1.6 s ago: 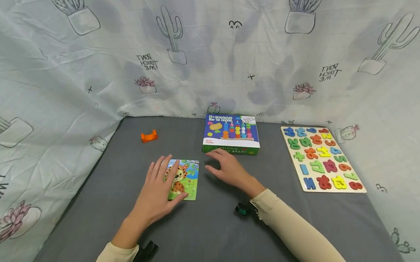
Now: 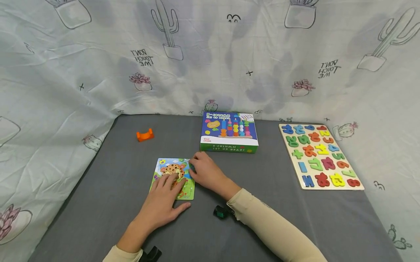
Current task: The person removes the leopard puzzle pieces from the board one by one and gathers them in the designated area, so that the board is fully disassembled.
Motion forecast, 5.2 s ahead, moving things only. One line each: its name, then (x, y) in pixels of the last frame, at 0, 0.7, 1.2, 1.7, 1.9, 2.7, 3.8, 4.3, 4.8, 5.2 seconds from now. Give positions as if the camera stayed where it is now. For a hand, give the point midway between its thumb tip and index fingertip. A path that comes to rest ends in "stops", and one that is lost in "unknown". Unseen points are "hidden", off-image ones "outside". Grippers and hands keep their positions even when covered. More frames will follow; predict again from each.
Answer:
blue-green corner puzzle piece: (188, 166) (188, 165) (188, 164) (187, 166) (188, 166) (189, 166) (225, 162) (242, 161) (250, 164) (251, 165)
right hand: (186, 167) (186, 162) (187, 161) (186, 165) (186, 167) (186, 167) (226, 164) (243, 162) (250, 165) (252, 166)

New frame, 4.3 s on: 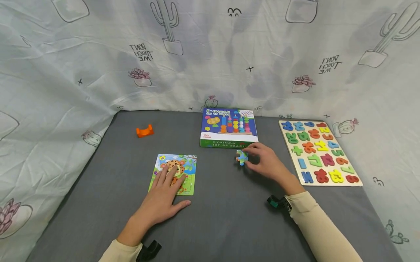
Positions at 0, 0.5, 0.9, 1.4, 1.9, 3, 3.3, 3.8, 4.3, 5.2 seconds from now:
blue-green corner puzzle piece: (241, 157) (249, 161) (251, 162) stops
right hand: (243, 159) (250, 161) (252, 163) (252, 164) (252, 165) (202, 158) (189, 161) (181, 164) stops

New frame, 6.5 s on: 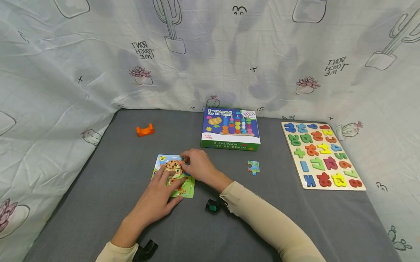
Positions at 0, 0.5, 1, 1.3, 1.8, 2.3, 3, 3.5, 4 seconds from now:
leopard forehead puzzle piece: (175, 162) (175, 162) (182, 162) (199, 162) (220, 160) (235, 159) (233, 165) stops
right hand: (177, 161) (176, 163) (183, 164) (200, 165) (222, 162) (237, 162) (235, 168) stops

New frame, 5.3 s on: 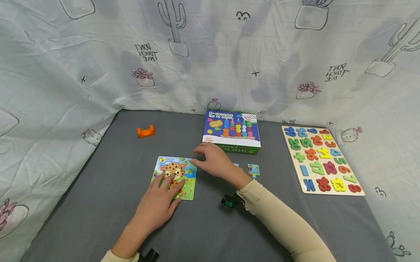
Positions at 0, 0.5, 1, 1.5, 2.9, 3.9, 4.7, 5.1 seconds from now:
leopard ear corner puzzle piece: (164, 163) (164, 163) (164, 163) (164, 163) (165, 164) (179, 161) (206, 161) (208, 165)
right hand: (189, 159) (173, 167) (166, 170) (166, 170) (163, 170) (176, 163) (205, 162) (207, 166)

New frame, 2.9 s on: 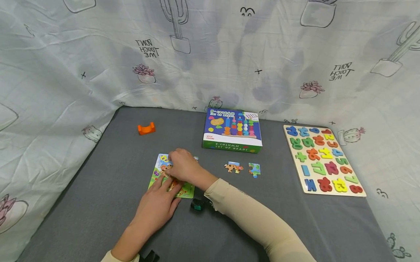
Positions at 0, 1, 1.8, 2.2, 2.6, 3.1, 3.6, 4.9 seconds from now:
leopard ear corner puzzle piece: (165, 162) (180, 159) (207, 160) (209, 164) (209, 165) (210, 166) hidden (211, 166)
right hand: (164, 168) (177, 161) (206, 161) (208, 165) (209, 166) (205, 165) (191, 172) (187, 178)

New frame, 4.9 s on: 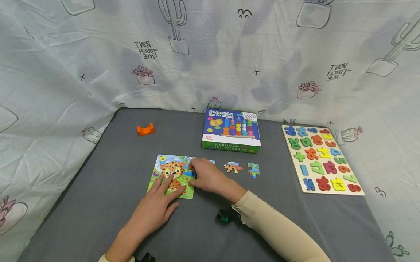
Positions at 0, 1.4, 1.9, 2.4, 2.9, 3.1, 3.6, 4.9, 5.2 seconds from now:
leopard cheek edge puzzle piece: (188, 175) (210, 170) (228, 170) (245, 177) (254, 184) (253, 187) stops
left hand: (180, 197) (180, 198) (179, 198) (180, 197) (180, 197) (180, 197) (180, 197) (175, 204) (172, 201)
right hand: (186, 178) (212, 172) (230, 173) (247, 180) (256, 187) (256, 189) stops

